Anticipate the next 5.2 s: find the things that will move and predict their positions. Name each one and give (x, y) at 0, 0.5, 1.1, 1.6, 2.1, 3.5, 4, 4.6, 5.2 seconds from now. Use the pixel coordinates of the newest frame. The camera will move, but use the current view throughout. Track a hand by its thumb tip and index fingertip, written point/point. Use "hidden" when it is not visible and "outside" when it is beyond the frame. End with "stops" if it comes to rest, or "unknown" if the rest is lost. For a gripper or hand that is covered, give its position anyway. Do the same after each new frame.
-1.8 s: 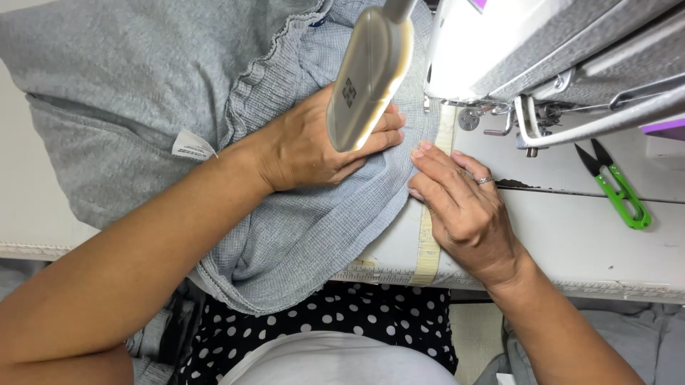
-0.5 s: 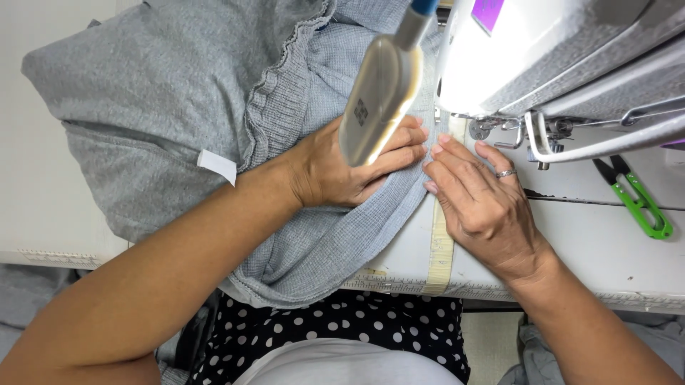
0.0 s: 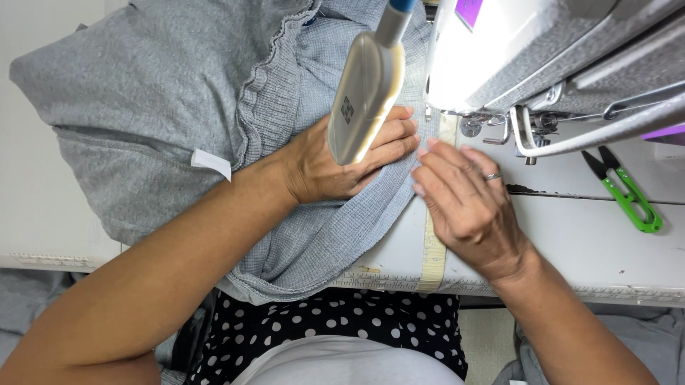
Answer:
gray knit pants with elastic waistband: (246, 128) (251, 126) (252, 126) (252, 133) (248, 143) (234, 201) (237, 202) stops
left hand: (395, 155)/(417, 142) (396, 143)/(409, 135) (391, 155)/(407, 150) (392, 142)/(414, 127) (389, 154)/(409, 139) (393, 234)/(373, 177) (401, 243)/(370, 167) (412, 263)/(372, 165) (406, 275)/(384, 178)
right hand: (417, 179)/(412, 168) (432, 160)/(422, 153) (426, 171)/(416, 168) (425, 155)/(421, 152) (458, 165)/(429, 165) (415, 214)/(412, 203) (419, 180)/(427, 210) (439, 178)/(439, 203) (429, 179)/(429, 184)

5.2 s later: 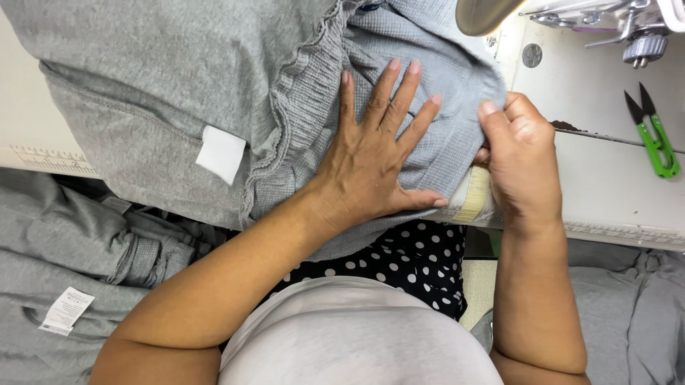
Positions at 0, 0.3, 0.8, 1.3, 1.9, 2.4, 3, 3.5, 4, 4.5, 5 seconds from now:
gray knit pants with elastic waistband: (273, 112) (283, 106) (292, 106) (273, 103) (279, 100) (281, 94) (274, 96) (280, 102) (306, 128) (305, 124) (305, 131)
left hand: (444, 206)/(438, 96) (430, 222)/(438, 120) (430, 219)/(436, 122) (478, 108)/(446, 81) (397, 123)/(394, 133) (418, 110)/(406, 114) (419, 216)/(411, 237) (392, 103)/(402, 42) outside/(355, 29) (390, 19)/(384, 33) (450, 60)/(440, 70)
right hand: (484, 103)/(482, 109) (497, 62)/(484, 68) (521, 60)/(508, 64) (485, 86)/(481, 111) (490, 98)/(475, 104) (488, 109)/(477, 109) (471, 108)/(471, 91) (491, 106)/(478, 93) (528, 69)/(500, 75) (435, 142)/(451, 107) (434, 120)/(447, 58)

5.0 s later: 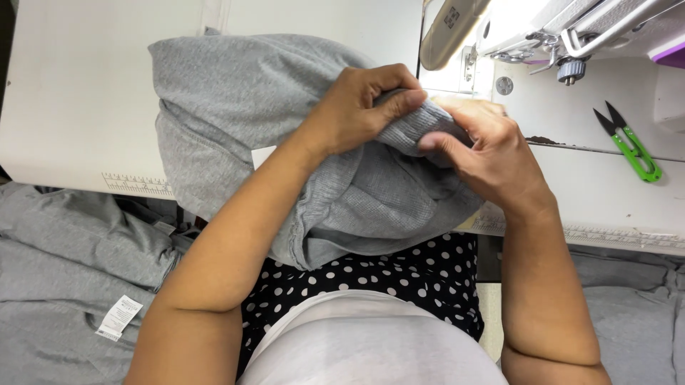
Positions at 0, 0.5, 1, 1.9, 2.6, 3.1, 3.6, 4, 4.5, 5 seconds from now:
gray knit pants with elastic waistband: (321, 160) (345, 159) (351, 161) (350, 165) (365, 126) (367, 133) (364, 134) (331, 152) (340, 153) (319, 140)
left hand: (424, 101)/(419, 109) (459, 159)/(462, 110) (460, 161)/(469, 112) (454, 149)/(465, 112) (449, 128)/(472, 86) (456, 125)/(486, 80) (341, 136)/(376, 97) (334, 52)/(351, 40) (363, 79)/(367, 59) (431, 182)/(431, 148)
right hand: (421, 145)/(426, 100) (486, 106)/(476, 128) (497, 104)/(481, 122) (498, 111)/(487, 121) (464, 128)/(470, 118) (472, 129)/(477, 123) (481, 128)/(483, 114) (440, 193)/(423, 180) (484, 199)/(492, 226) (432, 134)/(425, 134)

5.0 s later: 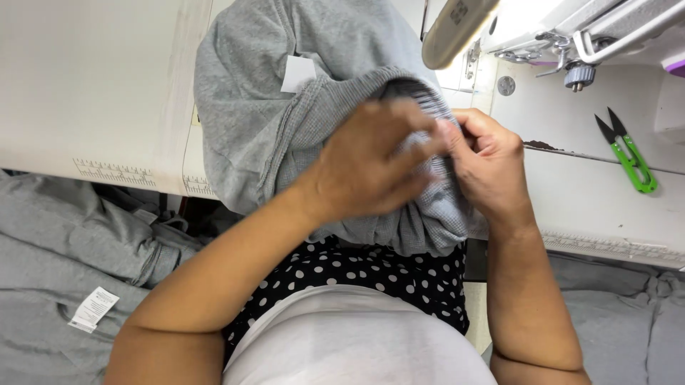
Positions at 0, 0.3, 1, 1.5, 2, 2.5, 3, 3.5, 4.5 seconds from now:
gray knit pants with elastic waistband: (321, 123) (331, 126) (334, 125) (347, 131) (369, 158) (348, 141) (352, 146) (355, 130) (358, 125)
left hand: (438, 174)/(442, 138) (410, 186)/(417, 170) (330, 175)/(354, 159) unknown
right hand: (441, 123)/(433, 123) (450, 117)/(439, 121) (457, 125)/(447, 125) (452, 184)/(441, 187) (448, 153)/(443, 147) (462, 124)/(452, 144) (461, 118)/(453, 142) (457, 117)/(453, 120) (460, 120)/(456, 128)

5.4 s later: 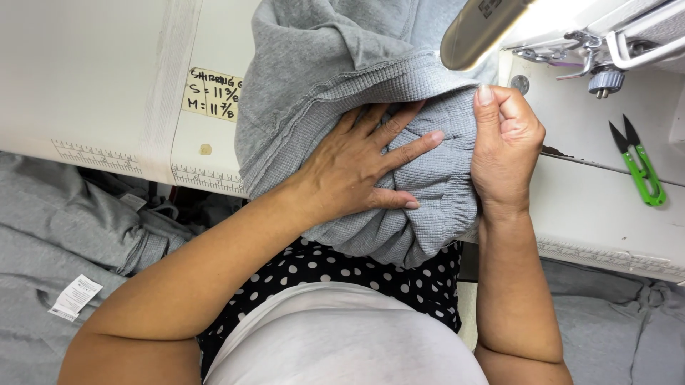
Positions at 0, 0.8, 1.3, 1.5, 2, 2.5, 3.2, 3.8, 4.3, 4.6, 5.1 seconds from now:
gray knit pants with elastic waistband: (359, 118) (258, 105) (339, 150) (328, 130) (342, 142) (362, 146) (370, 139) (368, 134) (370, 134) (370, 134) (359, 143)
right hand: (485, 89)/(474, 110) (366, 132)/(362, 119) (418, 209)/(440, 235) (433, 156)/(435, 131) (443, 141)/(434, 146) (465, 148)/(458, 158) (455, 85)/(456, 79) (495, 68)/(475, 63) (500, 69)/(480, 78) (499, 70)/(480, 81) (472, 83)/(465, 73)

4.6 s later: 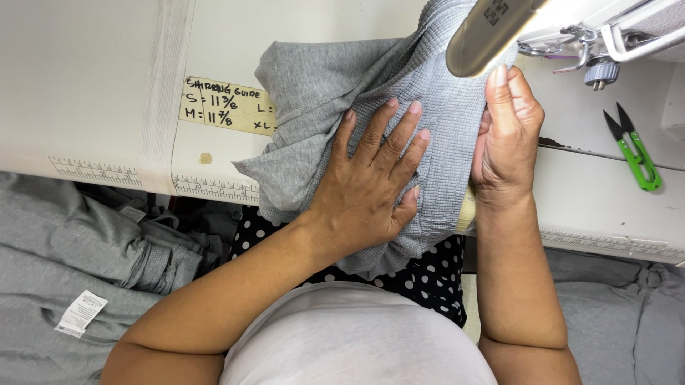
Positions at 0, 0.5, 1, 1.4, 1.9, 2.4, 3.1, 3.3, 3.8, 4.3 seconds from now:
gray knit pants with elastic waistband: (369, 139) (358, 150) (357, 171) (361, 175) (359, 173) (360, 174) (390, 173) (393, 168) (385, 170) (412, 176)
left hand: (418, 194)/(428, 135) (431, 118)/(461, 79) (425, 158)/(433, 101) (417, 161)/(427, 134) (419, 167)/(434, 132) (427, 164)/(441, 131) (451, 56)/(454, 63) (456, 50)/(451, 72) (436, 60)/(435, 77) (492, 72)/(510, 55)
right hand: (499, 70)/(480, 82) (472, 85)/(463, 74) (463, 85)/(450, 79) (477, 82)/(464, 88) (485, 83)/(470, 87) (487, 88)/(469, 94) (502, 98)/(485, 95) (511, 97)/(494, 114) (464, 136)/(466, 130) (465, 114)/(488, 85)

